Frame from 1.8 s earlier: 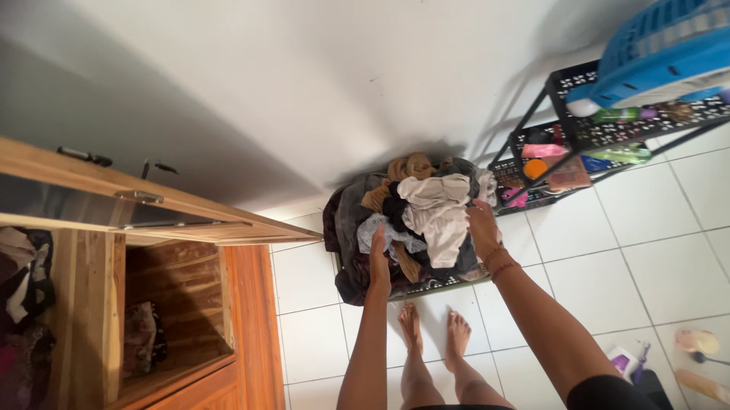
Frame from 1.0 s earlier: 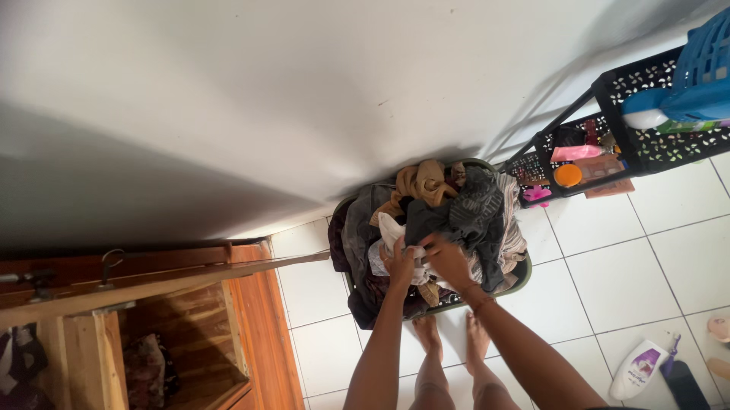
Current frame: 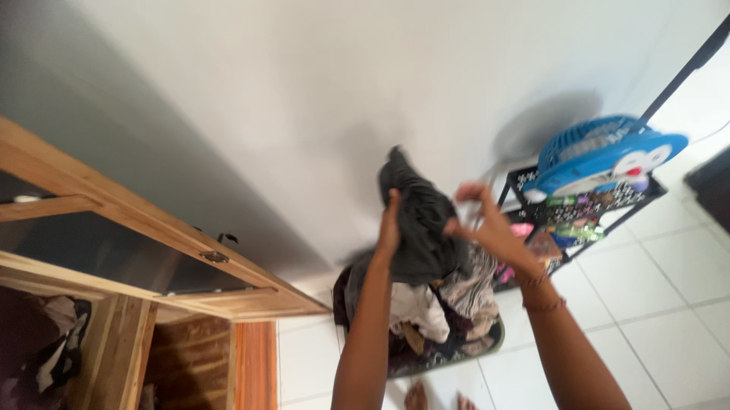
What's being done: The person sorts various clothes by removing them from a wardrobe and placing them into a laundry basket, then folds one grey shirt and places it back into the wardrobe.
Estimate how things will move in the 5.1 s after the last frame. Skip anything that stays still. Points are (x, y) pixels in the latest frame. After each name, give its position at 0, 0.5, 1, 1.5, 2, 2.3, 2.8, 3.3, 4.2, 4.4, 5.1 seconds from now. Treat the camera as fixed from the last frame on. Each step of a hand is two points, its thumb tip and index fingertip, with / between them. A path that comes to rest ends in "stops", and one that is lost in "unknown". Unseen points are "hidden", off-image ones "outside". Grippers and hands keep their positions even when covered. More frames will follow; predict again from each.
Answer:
dark grey T-shirt: (420, 222) (424, 242) (428, 243) (410, 261) (405, 273) (408, 273) (396, 279) (411, 277) (416, 263) (415, 272) (401, 274)
left hand: (396, 196)/(414, 205) (379, 216)/(368, 209) (415, 202)/(419, 212) (405, 210)/(418, 215) (402, 214)/(409, 222) (395, 247)/(394, 230) (399, 232)/(402, 230) (377, 230)/(382, 231) (398, 255)/(398, 248) (368, 225)/(381, 223) (370, 211)/(398, 215)
right hand: (449, 225)/(459, 190) (456, 195)/(445, 193) (432, 196)/(425, 177) (432, 198)/(432, 204) (421, 222)/(408, 191) (416, 215)/(415, 209) (423, 219)/(418, 213) (413, 252)/(418, 243) (430, 214)/(422, 218) (411, 241)/(402, 232) (414, 209)/(402, 218)

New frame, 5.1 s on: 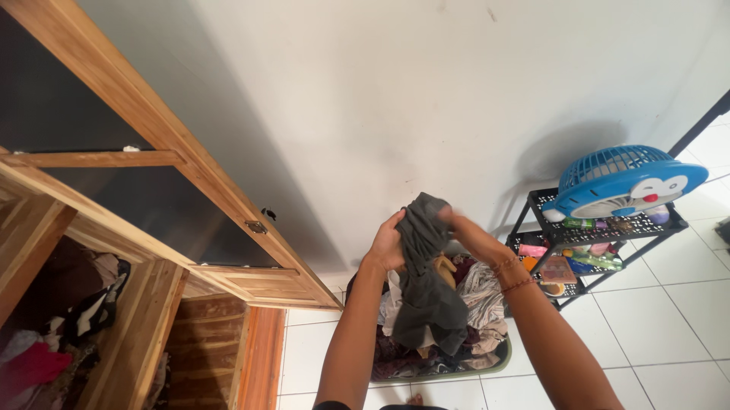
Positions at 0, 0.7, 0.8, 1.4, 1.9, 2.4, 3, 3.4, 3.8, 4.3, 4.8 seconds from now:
dark grey T-shirt: (427, 271) (440, 254) (439, 275) (438, 260) (424, 267) (424, 275) (436, 255) (413, 268) (420, 277) (447, 274) (423, 294)
left hand: (402, 207)/(428, 213) (396, 234)/(404, 232) (416, 225)/(425, 228) (398, 229)/(408, 229) (403, 235)/(418, 241) (405, 220)/(422, 225) (404, 241)/(410, 241) (391, 235)/(406, 237) (390, 234)/(412, 238) (441, 271)/(425, 254) (403, 227)/(422, 242)
right hand: (445, 208)/(433, 216) (507, 185)/(510, 181) (453, 221)/(462, 198) (459, 207)/(442, 210) (454, 239)/(447, 229) (436, 259)/(434, 246) (447, 237)/(450, 233) (446, 255)/(444, 243) (438, 269)/(429, 260) (441, 224)/(436, 236) (433, 257)/(431, 245)

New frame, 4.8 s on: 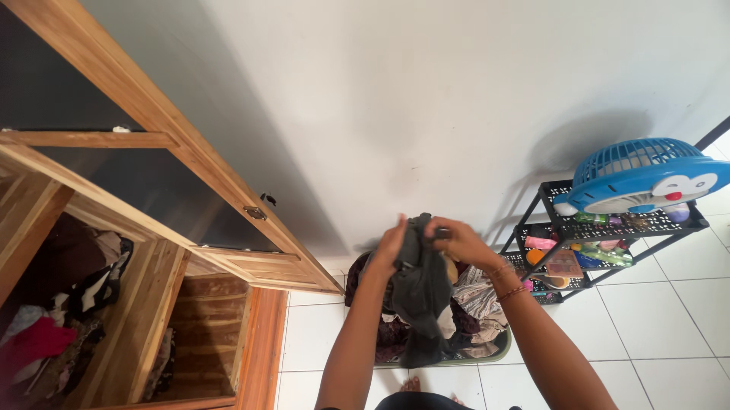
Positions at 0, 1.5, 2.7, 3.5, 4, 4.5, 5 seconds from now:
dark grey T-shirt: (420, 282) (422, 244) (427, 249) (418, 248) (406, 265) (403, 258) (434, 241)
left hand: (401, 214)/(420, 229) (342, 227)/(348, 223) (433, 245)/(415, 210) (414, 207)/(400, 198) (392, 216)/(402, 202) (337, 236)/(338, 218) (308, 249)/(306, 251)
right hand: (431, 246)/(429, 234) (498, 201)/(493, 199) (454, 170)/(437, 174) (414, 198)/(417, 207) (443, 224)/(445, 205) (487, 219)/(487, 206) (540, 174)/(542, 146)

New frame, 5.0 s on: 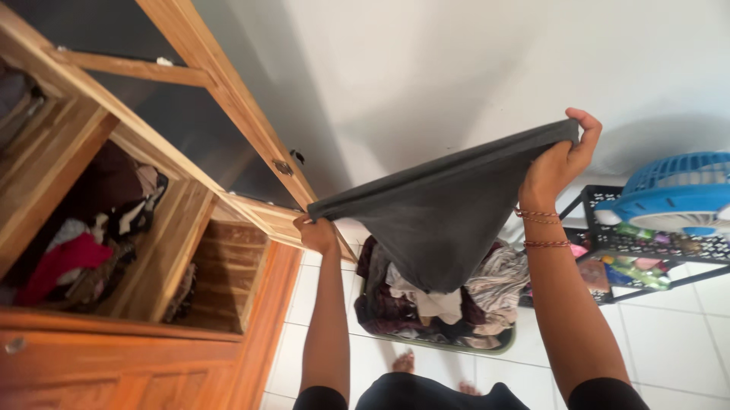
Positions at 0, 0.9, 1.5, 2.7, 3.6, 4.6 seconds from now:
dark grey T-shirt: (445, 211) (465, 184) (426, 259) (437, 274) (436, 269) (431, 251)
left hand: (316, 214)/(315, 216) (359, 296)/(367, 291) (335, 307)/(330, 305) (457, 277)/(456, 282) (469, 283)/(467, 280) (409, 295)/(407, 295)
right hand: (565, 143)/(571, 112) (543, 38)/(558, 22) (361, 228)/(358, 222) (482, 258)/(475, 257) (475, 233)/(475, 227) (495, 184)/(497, 183)

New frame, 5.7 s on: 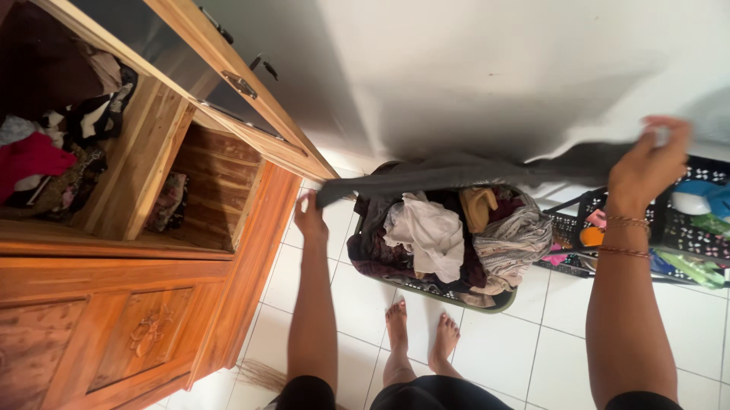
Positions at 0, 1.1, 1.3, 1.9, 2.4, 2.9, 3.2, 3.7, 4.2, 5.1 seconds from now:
dark grey T-shirt: (468, 173) (453, 190) (453, 193) (445, 188) (480, 122) (451, 225) (454, 209) (453, 226) (461, 238) (455, 225)
left hand: (310, 192)/(309, 193) (297, 195)/(293, 181) (300, 190)/(299, 181) (305, 189)/(301, 188) (306, 140)/(305, 138) (325, 247)/(322, 245) (340, 216)/(327, 210) (416, 192)/(421, 185) (433, 205)/(429, 200) (380, 228)/(377, 223)
right hand: (651, 142)/(647, 134) (585, 205)/(588, 184) (592, 184)/(589, 180) (529, 221)/(533, 202) (603, 206)/(610, 194) (552, 311)/(562, 305) (551, 243)/(565, 230) (487, 195)/(478, 187) (471, 203)/(468, 193) (521, 254)/(521, 239)

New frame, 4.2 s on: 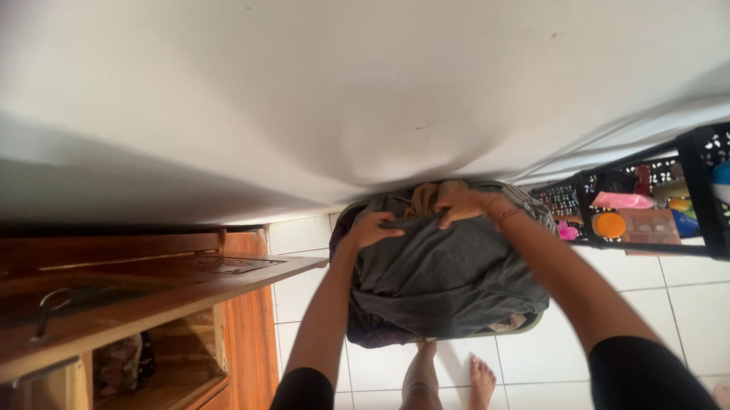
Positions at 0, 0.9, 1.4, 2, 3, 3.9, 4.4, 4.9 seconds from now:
dark grey T-shirt: (439, 273) (429, 256) (427, 266) (420, 282) (413, 283) (422, 280) (432, 267) (448, 268)
left hand: (397, 232)/(392, 225) (335, 269)/(331, 263) (513, 292)/(517, 269) (484, 252)/(484, 260) (483, 251)/(484, 267) (480, 271)/(473, 280) (453, 281)/(451, 280) (374, 232)/(375, 231)
right hand: (446, 227)/(441, 209) (520, 289)/(517, 268) (520, 270)/(524, 273) (529, 279)/(525, 278) (508, 294)/(509, 274) (537, 288)/(550, 261) (538, 284)/(541, 267) (537, 205)/(550, 201)

